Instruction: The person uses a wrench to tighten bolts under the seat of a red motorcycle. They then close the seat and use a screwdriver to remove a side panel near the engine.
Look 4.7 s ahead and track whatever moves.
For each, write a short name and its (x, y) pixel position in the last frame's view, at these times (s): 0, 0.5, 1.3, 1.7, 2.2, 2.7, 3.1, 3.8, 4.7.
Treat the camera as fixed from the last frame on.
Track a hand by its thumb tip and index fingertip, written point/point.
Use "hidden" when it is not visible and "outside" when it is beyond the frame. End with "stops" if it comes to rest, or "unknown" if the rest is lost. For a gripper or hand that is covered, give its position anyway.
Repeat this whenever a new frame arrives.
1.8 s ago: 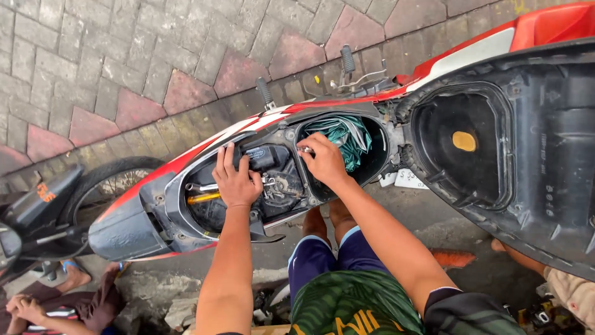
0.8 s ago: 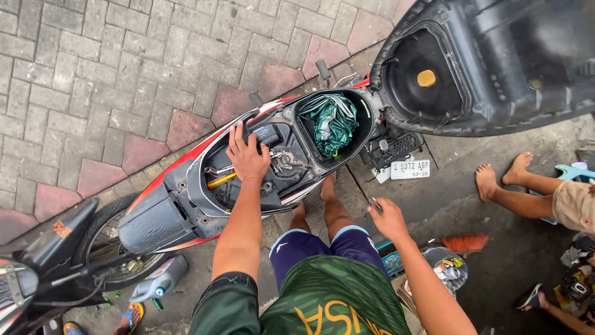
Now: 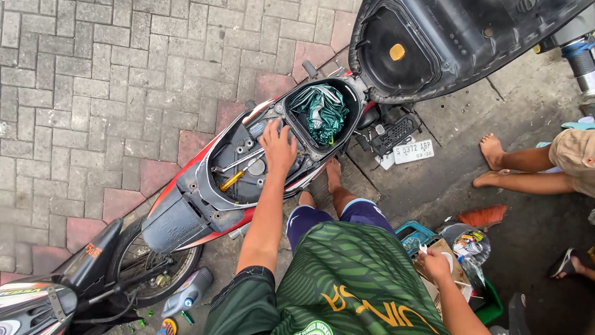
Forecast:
small silver open-end wrench: (423, 251) (385, 188) (368, 185) (354, 185) (354, 184) (326, 181) (313, 190) (304, 195) (322, 175)
left hand: (292, 137)/(289, 130) (302, 147)/(300, 146) (304, 153)/(305, 149) (302, 150)/(303, 150) (302, 156)/(299, 152) (276, 203)/(271, 195) (267, 214)/(257, 198) (271, 186)/(267, 179) (275, 195)/(263, 188)
right hand: (421, 253)/(421, 254) (380, 191)/(381, 185) (365, 189)/(364, 179) (354, 190)/(353, 182) (353, 190)/(352, 181) (333, 187)/(325, 183) (321, 195)/(313, 187) (315, 201)/(305, 193) (330, 182)/(323, 174)

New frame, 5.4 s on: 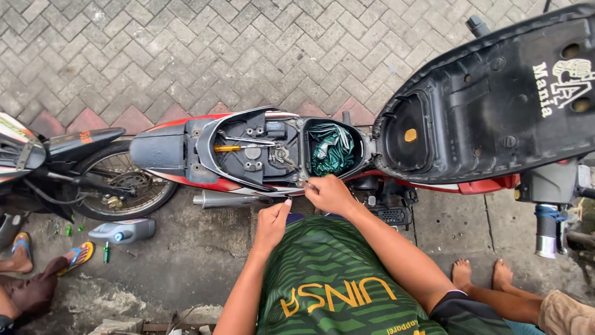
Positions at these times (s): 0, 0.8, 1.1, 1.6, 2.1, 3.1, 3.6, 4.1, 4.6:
small silver open-end wrench: (310, 186) (418, 215) (475, 187) (477, 185) (475, 187) (475, 187) (472, 187) (471, 187) (454, 188)
black motorcycle seat: (497, 102) (497, 102) (497, 102) (497, 102) (497, 102) (497, 102) (497, 102) (497, 102) (467, 113)
long silver ring wrench: (247, 140) (247, 140) (247, 140) (247, 140) (247, 140) (247, 140) (257, 141) (267, 128) (256, 131)
yellow-handled screwdriver: (240, 148) (240, 148) (240, 148) (240, 148) (240, 148) (240, 148) (237, 143) (243, 139) (262, 159)
left hand: (285, 199)/(278, 226) (358, 179)/(341, 196) (307, 201)/(301, 222) (266, 167)/(264, 174) (236, 147)/(236, 138) (238, 141)/(241, 139) (241, 145)/(243, 143) (240, 142)/(254, 131) (269, 158)/(268, 149)
right hand: (306, 190)/(318, 196) (412, 218)/(416, 228) (449, 176)/(470, 179) (455, 172)/(464, 177) (456, 174)/(461, 179) (455, 173)/(464, 174) (455, 173)/(467, 170) (454, 173)/(467, 170) (436, 175)/(452, 172)

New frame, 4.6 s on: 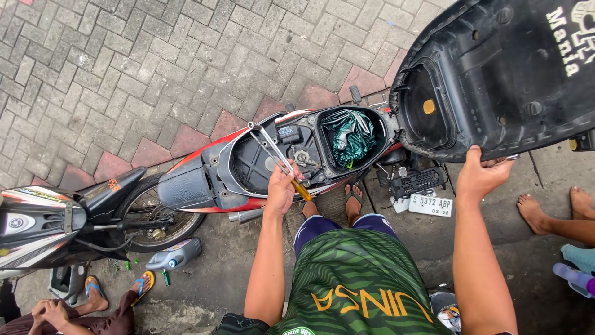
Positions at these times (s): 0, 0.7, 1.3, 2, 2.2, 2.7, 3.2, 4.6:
small silver open-end wrench: (502, 160) (378, 187) (338, 194) (186, 325) (206, 299) (249, 245) (307, 210) (448, 233)
black motorcycle seat: (507, 79) (333, 118) (301, 146) (290, 153) stops
long silver ring wrench: (274, 149) (218, 169) (186, 186) (181, 193) (185, 196) (181, 200) (254, 190) (415, 252)
yellow-handled screwdriver: (287, 175) (236, 194) (201, 207) (191, 208) (195, 212) (199, 218) (251, 203) (402, 254)
left hand: (294, 172)/(291, 163) (225, 175)/(235, 190) (188, 188)/(205, 187) (190, 189)/(190, 208) (193, 193)/(197, 205) (190, 198)/(196, 203) (257, 192)/(265, 189) (424, 248)/(414, 264)
right hand: (478, 149)/(496, 142) (366, 178)/(389, 168) (336, 187)/(350, 176) (203, 294)/(204, 289) (182, 306)/(178, 299) (258, 230)/(249, 221) (304, 214)/(312, 201) (450, 235)/(442, 225)

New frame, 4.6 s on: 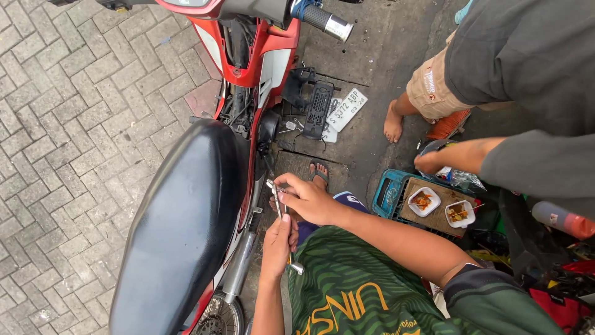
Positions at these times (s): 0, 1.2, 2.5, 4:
small silver open-end wrench: (282, 191) (224, 171) (246, 155) (256, 166)
long silver ring wrench: (284, 226) (193, 201) (229, 189) (247, 175)
yellow-handled screwdriver: (284, 233) (194, 212) (230, 196) (255, 183)
left hand: (286, 216)/(295, 231) (201, 188)/(201, 203) (232, 178)/(241, 185) (252, 165)/(251, 163)
right hand: (280, 194)/(275, 188) (222, 180)/(220, 174) (249, 162)/(247, 154) (273, 168)/(251, 159)

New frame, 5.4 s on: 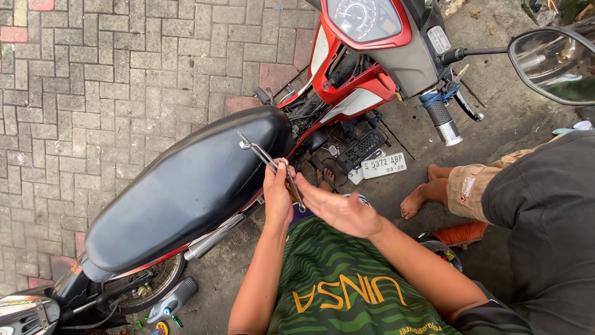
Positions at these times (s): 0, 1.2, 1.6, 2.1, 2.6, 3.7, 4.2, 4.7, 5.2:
small silver open-end wrench: (294, 191) (291, 201) (291, 206) (292, 215) (274, 223) (263, 219) (277, 215) (280, 227) (272, 218)
long silver ring wrench: (276, 171) (285, 185) (285, 188) (290, 196) (271, 199) (268, 204) (281, 201) (285, 199) (309, 179)
yellow-handled screwdriver: (286, 184) (293, 200) (289, 199) (289, 202) (272, 208) (265, 206) (277, 204) (284, 213) (277, 207)
left hand: (281, 164)/(285, 162) (283, 175)/(288, 174) (283, 180)/(287, 177) (283, 188)/(288, 188) (276, 187)/(280, 189) (265, 191)/(279, 186) (274, 189)/(288, 181) (278, 199)/(287, 181) (282, 201)/(284, 183)
right hand: (362, 190)/(296, 183) (320, 209)/(310, 193) (303, 214)/(297, 214) (304, 223)/(303, 221) (284, 232)/(283, 217) (273, 235)/(274, 230) (291, 233)/(290, 218) (312, 218)/(309, 213) (328, 212)/(321, 215)

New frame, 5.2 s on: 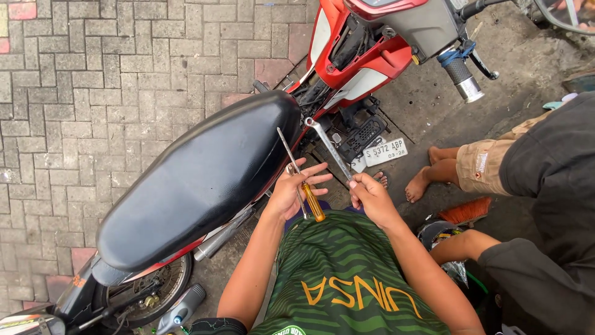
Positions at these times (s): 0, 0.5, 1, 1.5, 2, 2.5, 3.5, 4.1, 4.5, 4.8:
small silver open-end wrench: (298, 194) (302, 181) (290, 183) (284, 184) (280, 186) (276, 185) (273, 185) (285, 189) (320, 198) (342, 203)
long silver ring wrench: (332, 152) (345, 148) (336, 160) (332, 163) (325, 173) (313, 176) (311, 180) (328, 179) (359, 173) (378, 177)
yellow-handled screwdriver: (303, 182) (306, 187) (287, 188) (280, 187) (274, 190) (271, 191) (274, 188) (292, 197) (327, 204) (347, 208)
left hand: (309, 175)/(307, 159) (311, 170)/(319, 157) (296, 173)/(306, 161) (287, 177)/(294, 163) (282, 179)/(288, 164) (279, 177)/(284, 164) (282, 180)/(290, 168) (298, 183)/(310, 174) (328, 189)/(332, 176) (347, 194)/(350, 182)
right hand: (354, 183)/(347, 187) (360, 181)/(350, 178) (346, 185)/(336, 177) (344, 180)/(331, 184) (342, 188)/(331, 194) (333, 192)/(324, 194) (327, 196)/(331, 211) (349, 191)/(350, 202) (381, 178)/(386, 187) (401, 181)/(404, 189)

